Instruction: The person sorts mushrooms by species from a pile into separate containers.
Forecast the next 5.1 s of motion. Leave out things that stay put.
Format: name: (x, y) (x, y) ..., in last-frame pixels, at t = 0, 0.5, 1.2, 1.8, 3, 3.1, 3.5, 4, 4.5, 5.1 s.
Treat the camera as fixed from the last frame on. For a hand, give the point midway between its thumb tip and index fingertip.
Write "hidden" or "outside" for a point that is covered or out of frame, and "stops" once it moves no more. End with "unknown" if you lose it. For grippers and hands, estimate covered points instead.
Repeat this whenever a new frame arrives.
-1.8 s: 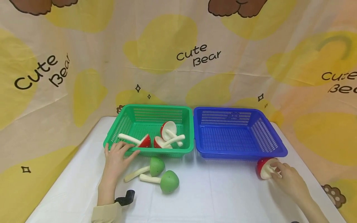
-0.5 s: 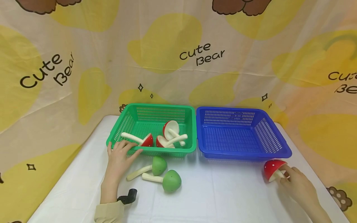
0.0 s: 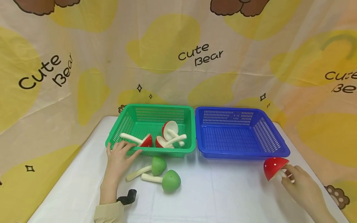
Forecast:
red spotted toy mushroom: (277, 169) (268, 162) (248, 148) (227, 132) (174, 116) (170, 114) (158, 112) (146, 116) (143, 123) (150, 130)
right hand: (281, 175) (272, 168) (252, 153) (229, 136) (176, 118) (172, 117) (159, 115) (145, 116) (144, 122) (151, 130)

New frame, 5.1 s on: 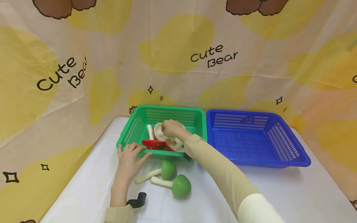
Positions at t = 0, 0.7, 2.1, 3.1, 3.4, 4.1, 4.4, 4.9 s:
left hand: (147, 152) (147, 152) (159, 154) (187, 180) (187, 186) (185, 191) (184, 191) (189, 188)
right hand: (161, 132) (172, 131) (217, 136) (259, 156) (269, 156) (277, 162) stops

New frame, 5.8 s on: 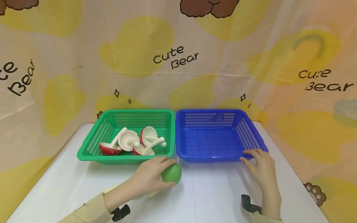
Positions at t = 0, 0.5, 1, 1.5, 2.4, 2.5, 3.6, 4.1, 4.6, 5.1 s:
green-capped toy mushroom: (168, 175) (179, 167) (188, 151) (196, 136) (197, 124) (197, 125) (194, 134) (198, 136) (200, 136) (200, 136)
left hand: (174, 174) (184, 164) (192, 146) (199, 132) (196, 119) (197, 120) (195, 129) (193, 135) (194, 148) (178, 161)

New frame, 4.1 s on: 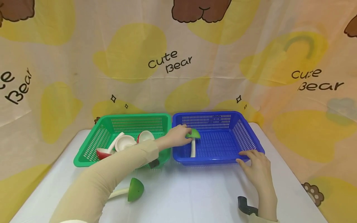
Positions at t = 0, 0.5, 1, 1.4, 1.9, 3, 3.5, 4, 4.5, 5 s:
green-capped toy mushroom: (131, 190) (131, 190) (131, 190) (131, 190) (131, 190) (130, 196) (141, 187) (156, 176) (174, 163) (188, 147)
left hand: (189, 138) (190, 150) (173, 164) (158, 174) (147, 190) (136, 198) (149, 188) (164, 176) (181, 162) (195, 145)

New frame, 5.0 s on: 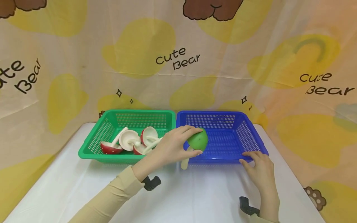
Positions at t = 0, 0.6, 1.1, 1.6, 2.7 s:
green-capped toy mushroom: (195, 144) (209, 128) (213, 124) (215, 131) (215, 139)
left hand: (200, 143) (212, 122) (217, 118) (218, 126) (218, 133)

